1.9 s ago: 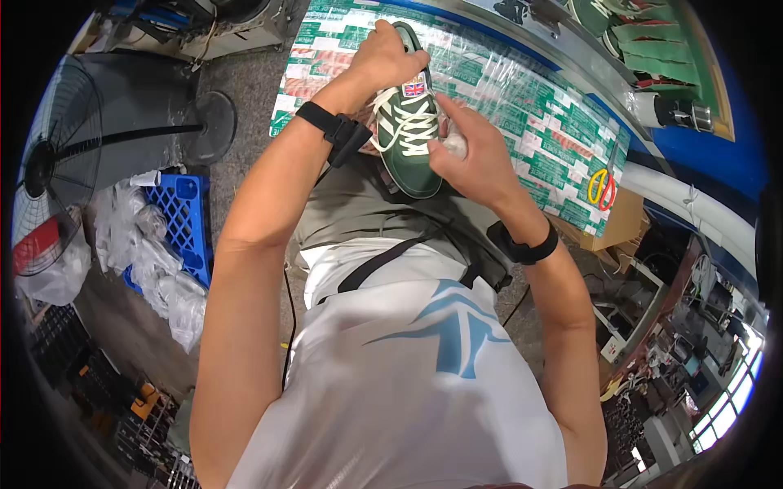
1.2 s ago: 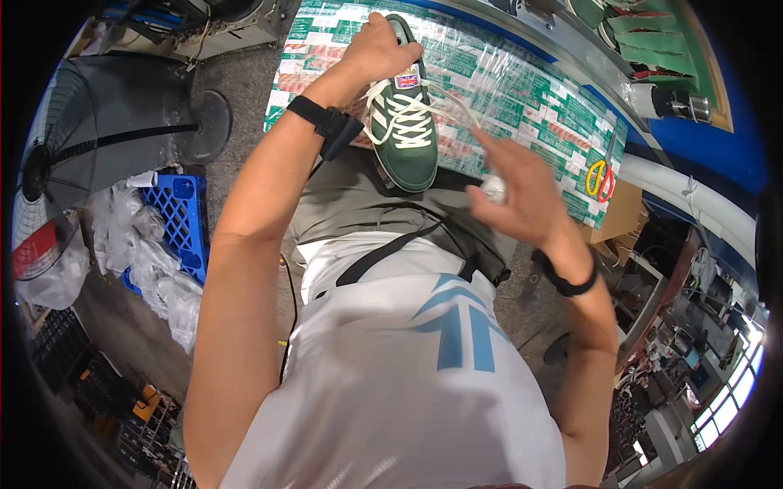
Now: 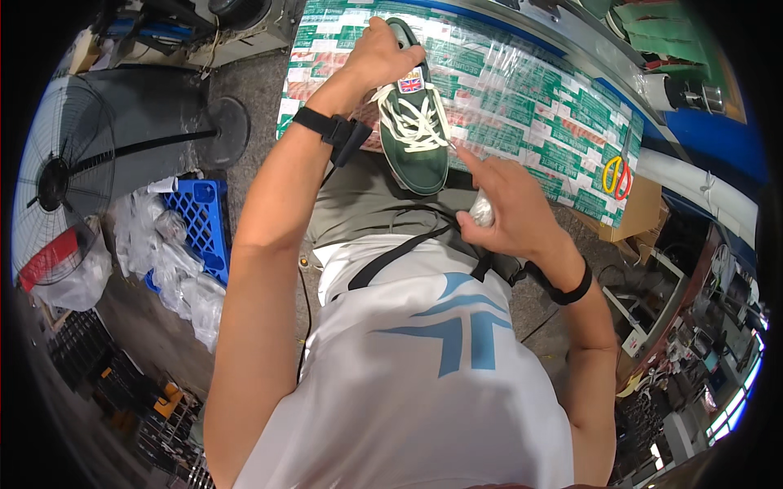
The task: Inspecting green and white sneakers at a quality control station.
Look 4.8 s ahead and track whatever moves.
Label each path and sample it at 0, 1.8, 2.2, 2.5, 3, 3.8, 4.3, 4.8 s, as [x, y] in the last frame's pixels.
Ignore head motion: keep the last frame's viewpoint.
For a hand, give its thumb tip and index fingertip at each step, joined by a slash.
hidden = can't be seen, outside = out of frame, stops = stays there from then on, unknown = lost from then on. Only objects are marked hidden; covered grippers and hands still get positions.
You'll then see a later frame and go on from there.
green and white sneaker: [411, 119] outside outside outside hidden hidden hidden hidden
green and white sneaker: hidden outside outside outside [426, 97] [431, 98] [435, 94] [435, 104]
lace hook tool with white wrapped handle: [481, 207] [515, 143] [516, 145] [519, 141] [533, 126] [453, 134] [420, 188] [474, 171]
left hand: [421, 53]/[379, 35] outside outside outside [414, 108]/[398, 99] [448, 53]/[427, 24] [446, 54]/[418, 25] [465, 56]/[436, 48]
right hand: [463, 219]/[462, 151] [507, 141]/[524, 122] [507, 142]/[523, 126] [510, 138]/[526, 123] [511, 125]/[520, 117] [422, 140]/[442, 88] [396, 199]/[406, 139] [458, 180]/[479, 119]

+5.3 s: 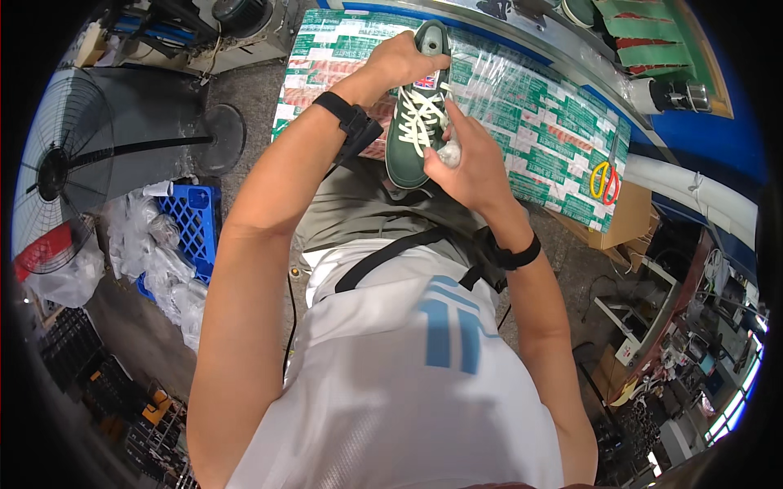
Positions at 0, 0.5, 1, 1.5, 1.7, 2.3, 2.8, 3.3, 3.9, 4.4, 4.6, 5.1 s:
green and white sneaker: [417, 112] [418, 114] [419, 108] [417, 109] [416, 116] [413, 113] [412, 109] [389, 112] outside outside stops
lace hook tool with white wrapped handle: [449, 149] [444, 174] [415, 152] [404, 172] [438, 205] [444, 192] [428, 186] [494, 141] stops
left hand: [445, 64]/[420, 53] [445, 65]/[417, 58] [449, 64]/[414, 47] [447, 64]/[415, 46] [446, 64]/[414, 46] [443, 62]/[417, 46] [438, 61]/[417, 50] [401, 92]/[382, 69] outside outside outside outside
right hand: [428, 160]/[448, 106] [424, 180]/[445, 114] [390, 157]/[416, 104] [386, 183]/[405, 125] [412, 208]/[424, 148] [417, 199]/[431, 140] [410, 190]/[430, 134] [483, 138]/[517, 106] [483, 141]/[519, 109] stops

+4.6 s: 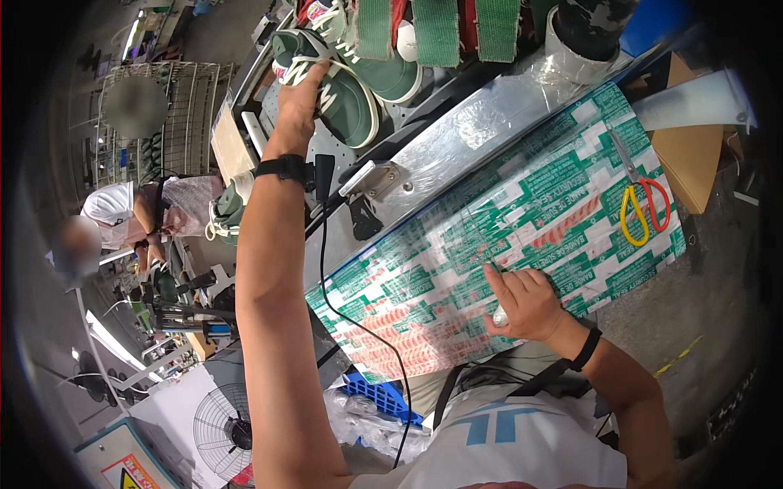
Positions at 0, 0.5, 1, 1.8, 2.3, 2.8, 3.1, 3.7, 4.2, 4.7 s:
green and white sneaker: [325, 88] [271, 251] [410, 340] [412, 341] [418, 362] [432, 335] [434, 329] [435, 331] [439, 328] [430, 317]
lace hook tool with white wrapped handle: [500, 313] [501, 308] [503, 289] [435, 332] [455, 360] [462, 384] [446, 392] [456, 392] [480, 417] [440, 396]
left hand: [324, 66]/[317, 69] [240, 269]/[273, 235] [406, 347]/[381, 332] [396, 340]/[391, 341] [384, 344]/[378, 345] [380, 318]/[359, 291] [403, 307]/[374, 267] [412, 306]/[377, 264] [408, 298]/[374, 267] [407, 289]/[366, 263]
right hand: [492, 310]/[487, 267] [493, 307]/[490, 263] [488, 291]/[484, 249] [425, 334]/[432, 329] [445, 365]/[462, 356] [451, 386]/[424, 347] [441, 390]/[409, 368] [448, 403]/[426, 368] [474, 418]/[442, 388] [435, 408]/[417, 370]

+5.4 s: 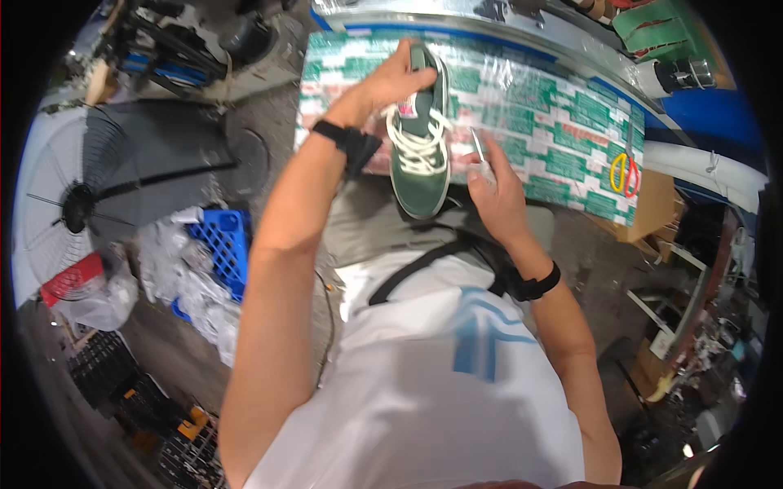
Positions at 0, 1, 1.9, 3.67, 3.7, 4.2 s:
green and white sneaker: [420, 137] outside outside hidden hidden hidden
green and white sneaker: outside outside outside [428, 139] stops
lace hook tool with white wrapped handle: [483, 166] [521, 159] [516, 165] [496, 168] [488, 173] [495, 169]
left hand: [425, 79]/[414, 53] outside outside [408, 138]/[397, 119] [411, 135]/[401, 113] [438, 125]/[430, 120]
right hand: [452, 182]/[471, 141] [513, 160]/[533, 136] [507, 164]/[521, 147] [484, 171]/[505, 131] [471, 178]/[492, 131] [474, 177]/[489, 132]

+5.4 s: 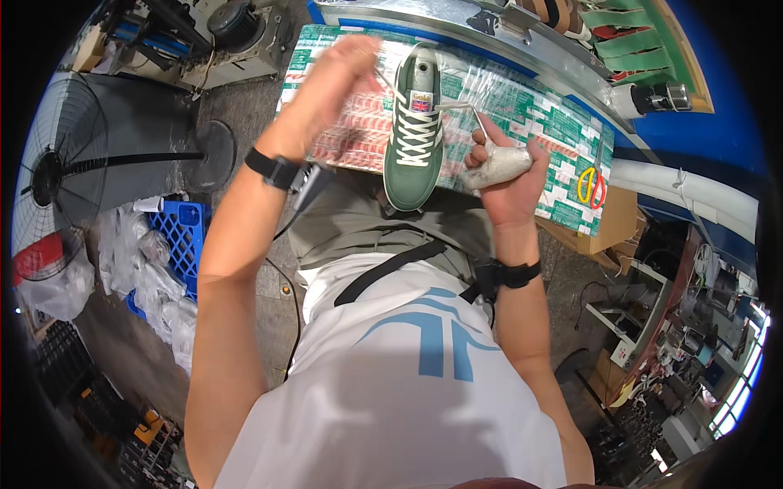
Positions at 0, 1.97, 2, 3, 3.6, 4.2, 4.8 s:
lace hook tool with white wrapped handle: [495, 166] [378, 227] [389, 227] [440, 203] [479, 225] [459, 231] [421, 208]
left hand: [375, 51]/[379, 54] [447, 73]/[428, 55] [448, 73]/[427, 54] [409, 67]/[417, 53] [438, 72]/[432, 55] stops
right hand: [525, 139]/[478, 118] [365, 233]/[354, 177] [377, 242]/[363, 184] [422, 213]/[434, 146] [459, 240]/[467, 174] [436, 239]/[451, 173] [403, 218]/[421, 156]

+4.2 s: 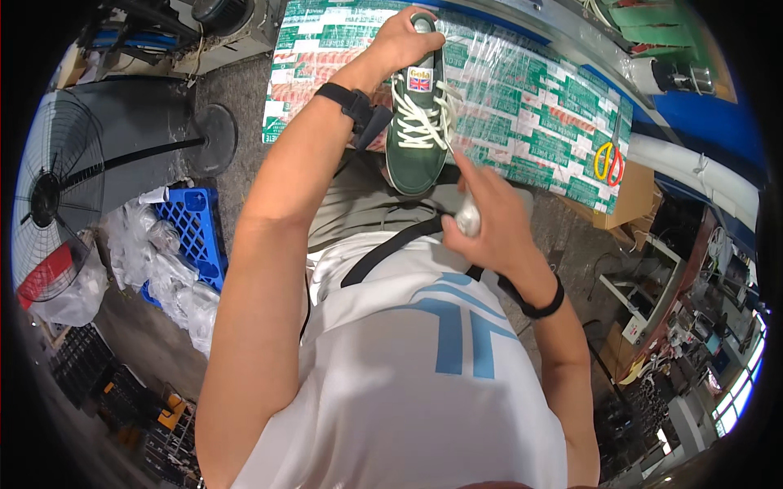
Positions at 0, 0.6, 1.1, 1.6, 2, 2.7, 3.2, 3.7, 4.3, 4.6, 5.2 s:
green and white sneaker: [417, 112] [417, 111] [413, 106] [418, 103] [352, 100] outside outside hidden hidden hidden hidden
green and white sneaker: hidden hidden hidden outside outside outside outside outside [430, 104] [426, 102] [414, 101]
lace hook tool with white wrapped handle: [467, 215] [426, 190] [427, 201] [530, 126] [523, 126] [522, 133] [524, 129] [522, 129] [532, 126] [496, 153] [441, 143]
left hand: [442, 42]/[435, 25] [439, 42]/[430, 25] [433, 38]/[414, 15] [422, 113]/[394, 70] [350, 90]/[340, 79] outside outside outside [418, 97]/[390, 87] [403, 91]/[398, 98] [413, 41]/[392, 16]
right hand: [443, 222]/[457, 152] [406, 202]/[424, 134] [407, 210]/[422, 142] [516, 122]/[552, 92] [514, 119]/[553, 94] [511, 129]/[547, 102] [511, 129]/[542, 101] [512, 128]/[549, 100] [518, 118]/[553, 94] [473, 155]/[501, 110] [422, 151]/[432, 93]

